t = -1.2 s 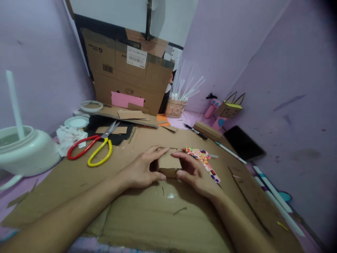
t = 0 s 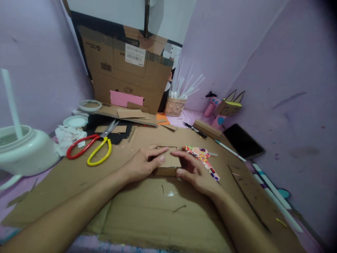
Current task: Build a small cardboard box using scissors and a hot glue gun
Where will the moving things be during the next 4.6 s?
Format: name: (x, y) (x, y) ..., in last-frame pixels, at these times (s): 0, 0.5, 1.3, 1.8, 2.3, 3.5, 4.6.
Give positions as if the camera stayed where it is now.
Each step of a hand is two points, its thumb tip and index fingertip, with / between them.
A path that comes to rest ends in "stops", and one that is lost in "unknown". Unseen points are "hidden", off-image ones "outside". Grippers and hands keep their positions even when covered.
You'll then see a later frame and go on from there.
left hand: (165, 157)/(170, 149) (165, 157)/(171, 150) (155, 175)/(159, 173) (150, 167)/(157, 166) (146, 180)/(151, 170) (154, 186)/(157, 169) (154, 170)/(160, 154)

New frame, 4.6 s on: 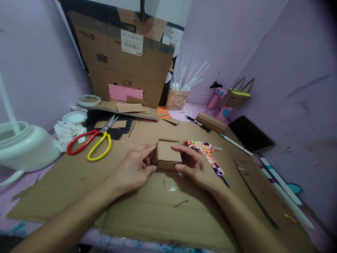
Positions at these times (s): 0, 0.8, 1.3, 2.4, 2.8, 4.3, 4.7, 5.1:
small brown cardboard box: (169, 155) (169, 156) (169, 156) (168, 156) (169, 156) (170, 146) (168, 150) (169, 151)
left hand: (155, 165)/(161, 149) (162, 152)/(162, 139) (167, 154)/(167, 152) (167, 155)/(165, 150) (167, 155)/(166, 149) (163, 159)/(166, 151) (160, 159)/(161, 168) (152, 158)/(157, 157)
right hand: (174, 166)/(172, 149) (174, 167)/(171, 149) (174, 167)/(172, 149) (175, 167)/(172, 149) (175, 167)/(172, 150) (178, 152)/(179, 139) (174, 159)/(174, 143) (176, 161)/(173, 145)

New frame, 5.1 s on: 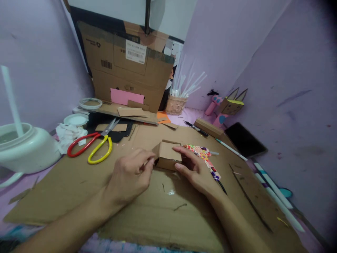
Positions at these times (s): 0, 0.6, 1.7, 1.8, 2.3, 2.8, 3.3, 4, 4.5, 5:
left hand: (153, 162)/(157, 161) (156, 158)/(166, 151) (156, 171)/(158, 172) (156, 173)/(155, 167) (166, 177)/(165, 167) (161, 176)/(163, 171) (159, 177)/(164, 177) (152, 172)/(158, 169) (158, 163)/(166, 159) (161, 162)/(162, 164)
right hand: (175, 165)/(173, 149) (176, 165)/(172, 149) (176, 166)/(172, 150) (176, 166)/(172, 150) (176, 166)/(172, 150) (178, 165)/(174, 154) (172, 166)/(163, 161) (170, 166)/(164, 161) (174, 168)/(168, 161) (179, 164)/(176, 163)

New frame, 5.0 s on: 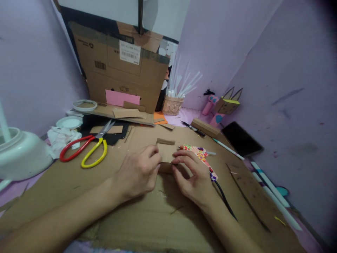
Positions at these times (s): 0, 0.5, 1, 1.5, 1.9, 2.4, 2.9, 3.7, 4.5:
left hand: (157, 164)/(158, 166) (158, 163)/(158, 165) (158, 164)/(158, 166) (157, 163)/(158, 166) (157, 164)/(158, 166) (155, 167)/(160, 157) (153, 171)/(157, 149) (154, 171)/(158, 147) (152, 165)/(155, 142)
right hand: (175, 166)/(172, 164) (175, 165)/(172, 165) (175, 166)/(172, 165) (176, 166)/(171, 165) (176, 166)/(171, 165) (184, 159)/(182, 147) (178, 166)/(180, 142) (174, 163)/(176, 180) (173, 175)/(170, 177)

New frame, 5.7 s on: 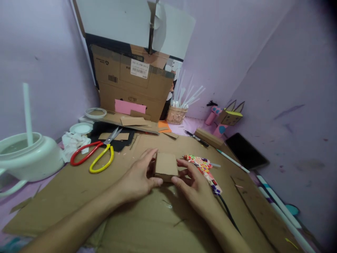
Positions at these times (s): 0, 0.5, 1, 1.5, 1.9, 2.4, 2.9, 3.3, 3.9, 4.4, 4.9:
small brown cardboard box: (166, 167) (169, 170) (169, 167) (172, 169) (172, 171) (166, 177) (163, 173) (165, 170) (168, 174) (166, 171) (166, 171)
left hand: (162, 180)/(161, 149) (167, 185)/(164, 156) (165, 183)/(156, 142) (167, 187)/(165, 151) (171, 199)/(166, 155) (158, 201)/(157, 150) (162, 172)/(156, 153) (157, 160)/(166, 158) (166, 168)/(163, 160) (168, 186)/(159, 155) (165, 188)/(154, 147)
right hand: (174, 176)/(175, 161) (171, 180)/(175, 155) (182, 184)/(179, 158) (182, 182)/(187, 153) (184, 181)/(181, 157) (165, 188)/(173, 158) (172, 182)/(173, 156) (171, 185)/(174, 154) (169, 186)/(175, 166) (169, 185)/(174, 162) (167, 182)/(170, 157)

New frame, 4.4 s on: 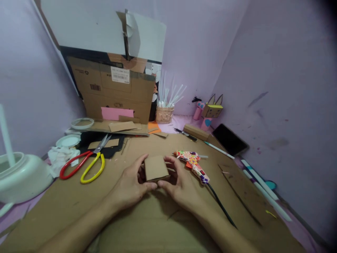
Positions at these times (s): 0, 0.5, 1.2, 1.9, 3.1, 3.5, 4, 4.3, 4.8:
small brown cardboard box: (156, 170) (156, 170) (156, 169) (153, 172) (154, 182) (154, 186) (158, 174) (160, 178) (161, 183)
left hand: (158, 184)/(149, 156) (156, 186)/(144, 149) (157, 185)/(151, 156) (149, 174)/(149, 156) (137, 179)/(149, 152) (137, 181)/(153, 155) (147, 161)/(147, 155) (147, 165)/(151, 157) (143, 177)/(155, 159)
right hand: (159, 183)/(162, 160) (157, 180)/(159, 157) (157, 181)/(157, 164) (156, 185)/(159, 158) (168, 166)/(158, 154) (167, 201)/(149, 170) (157, 182)/(144, 165) (157, 198)/(146, 163) (165, 208)/(155, 164)

